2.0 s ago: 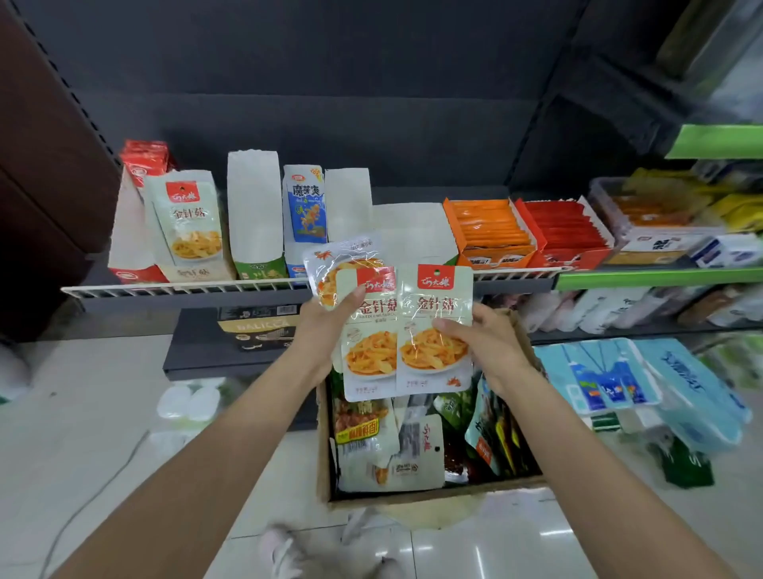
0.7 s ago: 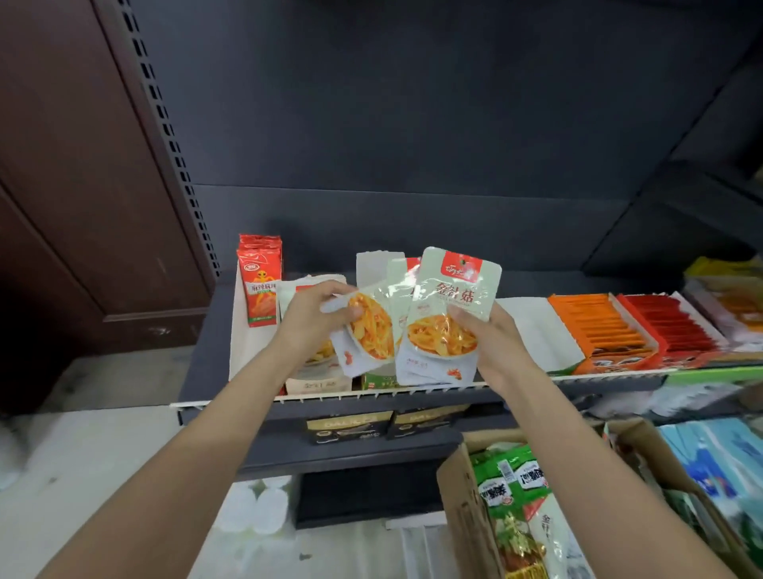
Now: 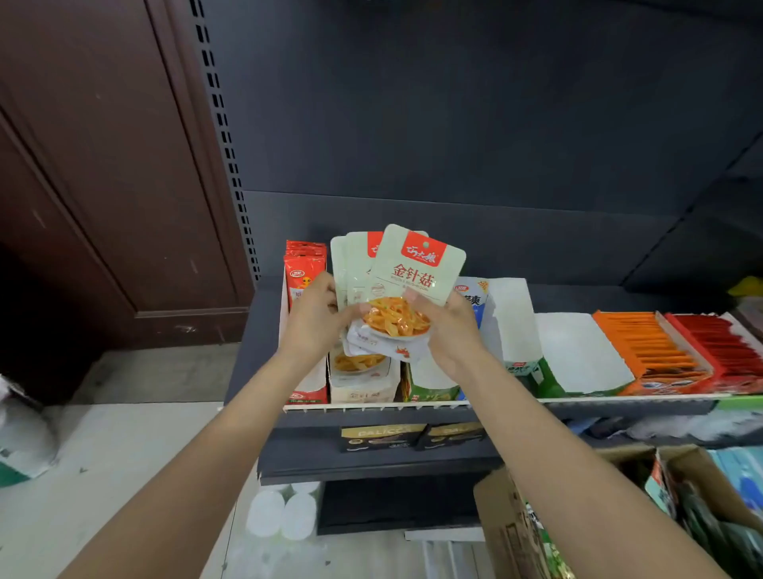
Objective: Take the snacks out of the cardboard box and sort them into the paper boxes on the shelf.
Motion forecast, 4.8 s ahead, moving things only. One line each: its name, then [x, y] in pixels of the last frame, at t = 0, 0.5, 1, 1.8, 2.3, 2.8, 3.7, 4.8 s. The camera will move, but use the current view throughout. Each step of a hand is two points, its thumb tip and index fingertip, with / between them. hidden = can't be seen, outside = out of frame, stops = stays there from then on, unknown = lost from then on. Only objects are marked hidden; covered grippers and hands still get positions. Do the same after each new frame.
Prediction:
pale green enoki mushroom packets: [396, 294] [366, 293] [361, 335] stops
pale green enoki mushroom packets: outside outside outside outside outside outside outside [608, 345]
green-topped snack packet: [556, 550] [556, 550] [556, 550] [556, 550] [556, 550] [556, 520] [557, 540] [557, 540]
left hand: [366, 298]/[352, 284] [341, 302]/[331, 278] [331, 317]/[341, 298] [407, 347]/[410, 332] [607, 497]/[589, 460] [596, 570]/[567, 486] [734, 501]/[662, 455] [431, 333]/[409, 331]
right hand: [404, 294]/[408, 279] [384, 305]/[386, 283] [380, 310]/[381, 296] [443, 346]/[428, 335] [639, 506]/[623, 482] [605, 532]/[619, 501] [762, 444]/[760, 452] [582, 351]/[595, 349]

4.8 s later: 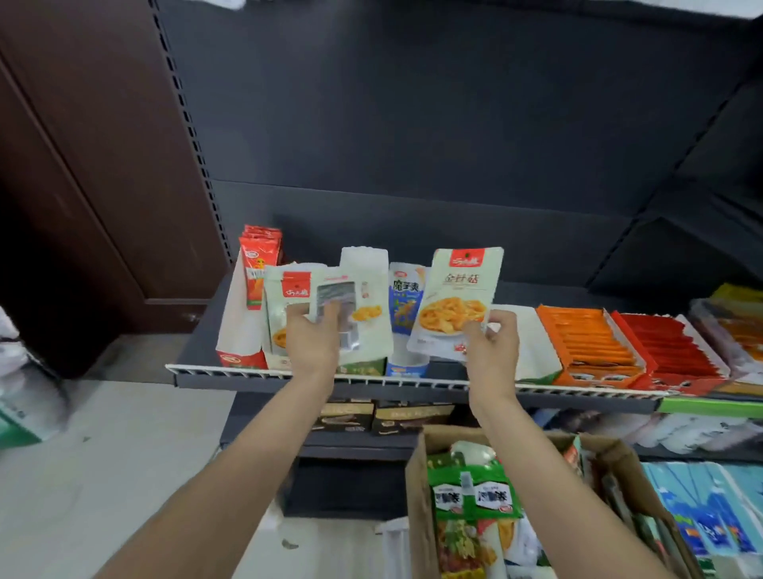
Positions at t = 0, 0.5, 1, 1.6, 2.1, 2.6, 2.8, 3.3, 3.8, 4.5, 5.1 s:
pale green enoki mushroom packets: [453, 304] [346, 279] [317, 272] [291, 288] [293, 321] [296, 311] stops
pale green enoki mushroom packets: outside outside outside outside outside outside outside outside [540, 570] [564, 455] [408, 319]
green-topped snack packet: [469, 519] [469, 519] [469, 519] [469, 519] [469, 519] [469, 519] [469, 519] [469, 519] [465, 502] [466, 523] [466, 523]
left hand: [329, 298]/[317, 299] [336, 308]/[328, 315] [294, 269]/[294, 260] [264, 269]/[262, 255] [274, 289]/[277, 275] [356, 364]/[364, 354] [444, 435]/[448, 420] [484, 558]/[484, 495] outside/[477, 525] [485, 386]/[481, 398] [307, 263]/[311, 266]
right hand: [467, 322]/[477, 320] [352, 293]/[352, 287] [317, 293]/[329, 270] [308, 299]/[313, 283] [312, 290]/[313, 284] [403, 375]/[392, 367] [487, 448]/[478, 440] [525, 570]/[534, 537] [557, 519]/[558, 520] [633, 418]/[634, 432] [502, 313]/[489, 316]

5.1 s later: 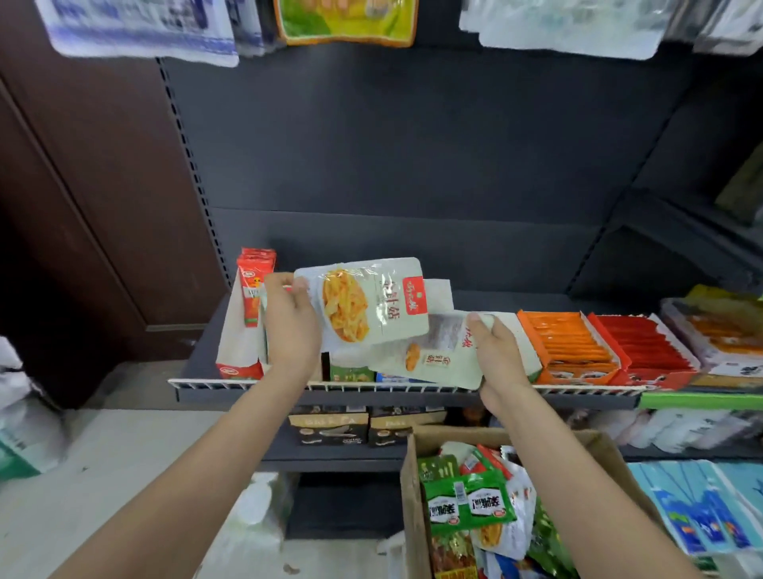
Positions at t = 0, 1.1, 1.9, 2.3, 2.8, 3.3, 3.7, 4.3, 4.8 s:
pale green enoki mushroom packets: [387, 320] [337, 305] [305, 290] [301, 316] [298, 343] [284, 318] stops
pale green enoki mushroom packets: [507, 516] [507, 516] [507, 516] [507, 516] [507, 516] [507, 516] [507, 516] [509, 510] [552, 437]
green-topped snack packet: [463, 519] [463, 519] [463, 519] [463, 519] [463, 519] [463, 519] [463, 519] [463, 521] [456, 535]
left hand: [295, 273]/[298, 276] [303, 351]/[305, 317] [258, 277]/[259, 270] [268, 298]/[269, 289] [270, 302]/[274, 291] [307, 320]/[320, 309] [455, 441]/[462, 417] [470, 526]/[468, 465] [502, 457]/[500, 465]
right hand: [472, 312]/[461, 315] [349, 300]/[344, 288] [304, 302]/[307, 289] [299, 320]/[308, 303] [304, 314]/[309, 303] [340, 326]/[333, 322] [498, 443]/[489, 436] [519, 480]/[521, 478] [596, 402]/[588, 406]

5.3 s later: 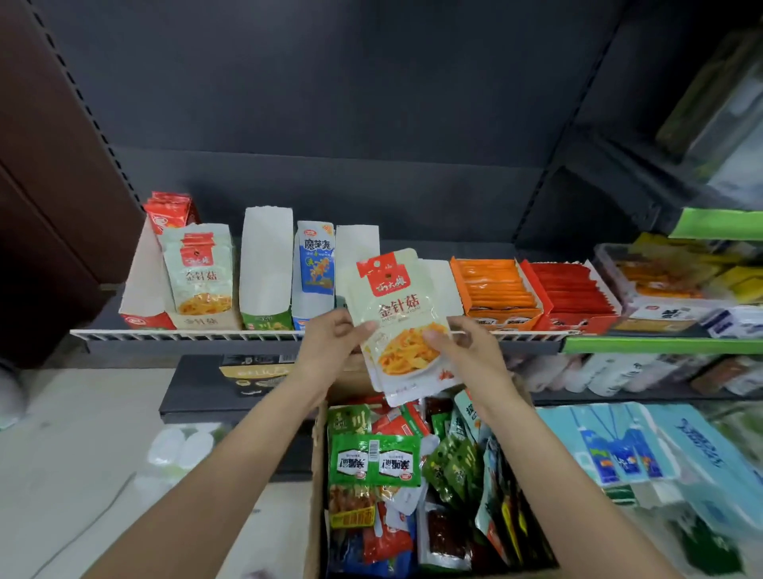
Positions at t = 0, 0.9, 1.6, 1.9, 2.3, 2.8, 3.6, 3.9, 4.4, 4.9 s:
pale green enoki mushroom packets: [403, 325] [213, 246] [194, 265] [194, 288] [198, 281] stops
red spicy strip packets: [402, 421] [402, 421] [402, 421] [402, 421] [402, 421] [402, 421] [433, 419] [429, 416] [383, 375] [260, 312]
left hand: [373, 324]/[371, 320] [167, 235]/[182, 229] [163, 251]/[165, 229] [168, 251]/[176, 242] [265, 305]/[272, 296] [378, 444]/[392, 399] [370, 408]/[378, 391] [372, 397]/[380, 396] [338, 337]/[341, 345] [241, 275]/[245, 280]
right hand: [426, 328]/[431, 324] [237, 245]/[237, 235] [209, 268]/[220, 254] [206, 261]/[208, 256] [297, 301]/[292, 294] [428, 422]/[426, 407] [461, 399]/[467, 398] [450, 392]/[457, 391] [443, 347]/[449, 349] [310, 266]/[313, 270]

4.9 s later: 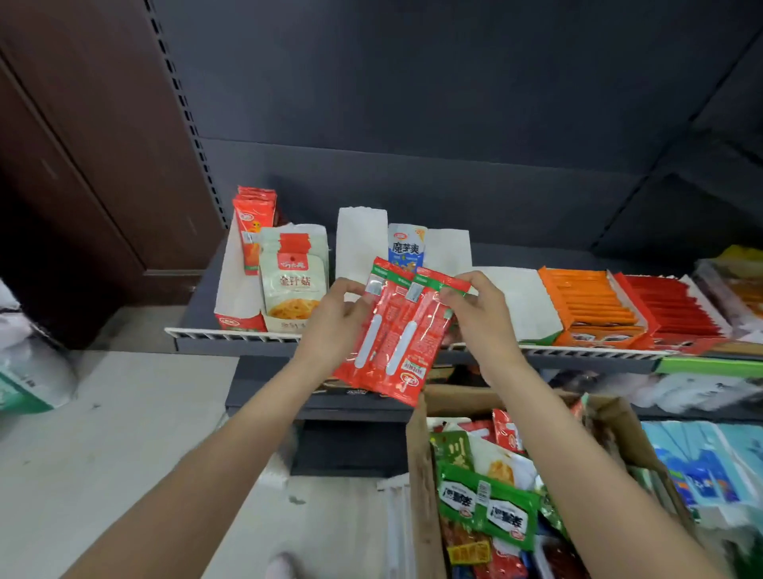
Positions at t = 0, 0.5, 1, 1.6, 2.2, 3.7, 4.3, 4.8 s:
red spicy strip packets: [399, 331] [259, 265] [216, 191] [218, 195] [232, 203] [244, 229] stops
left hand: [371, 287]/[369, 292] [265, 240]/[268, 247] [201, 218]/[205, 224] [223, 208]/[223, 198] [228, 203]/[220, 198] [284, 252]/[293, 241] [474, 424]/[478, 408] [465, 428]/[470, 425]
right hand: [443, 281]/[447, 286] [291, 285]/[264, 233] [208, 185]/[213, 188] [230, 182]/[235, 170] [243, 190]/[252, 183] [321, 255]/[313, 244] [518, 433]/[496, 397] [519, 412]/[515, 416]

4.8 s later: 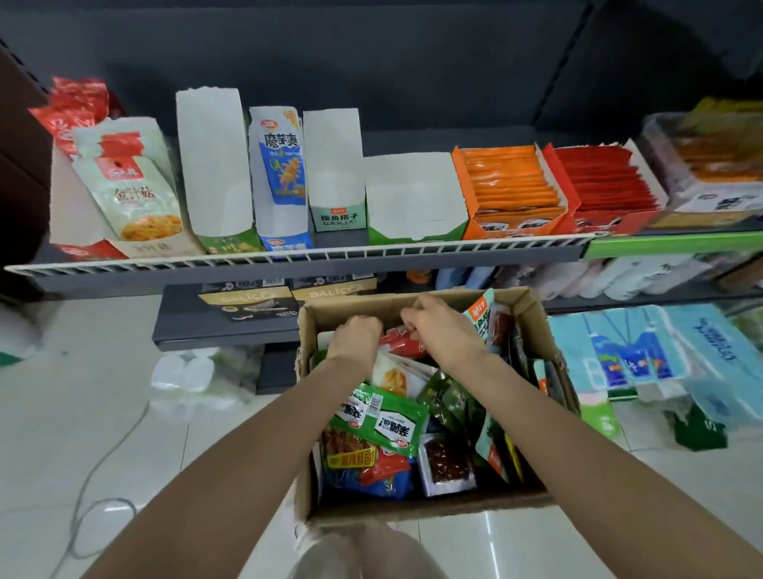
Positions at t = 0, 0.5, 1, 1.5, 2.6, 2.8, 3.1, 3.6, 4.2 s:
red spicy strip packets: [403, 343] [379, 264] [234, 223] outside outside outside outside outside [30, 122]
left hand: [363, 339]/[373, 336] [339, 257]/[333, 261] [210, 220]/[219, 202] outside outside outside outside outside [76, 152]/[68, 133]
right hand: [409, 317]/[407, 321] [422, 220]/[430, 228] [280, 146]/[291, 162] [37, 119]/[24, 133] outside outside outside outside [46, 99]/[45, 83]

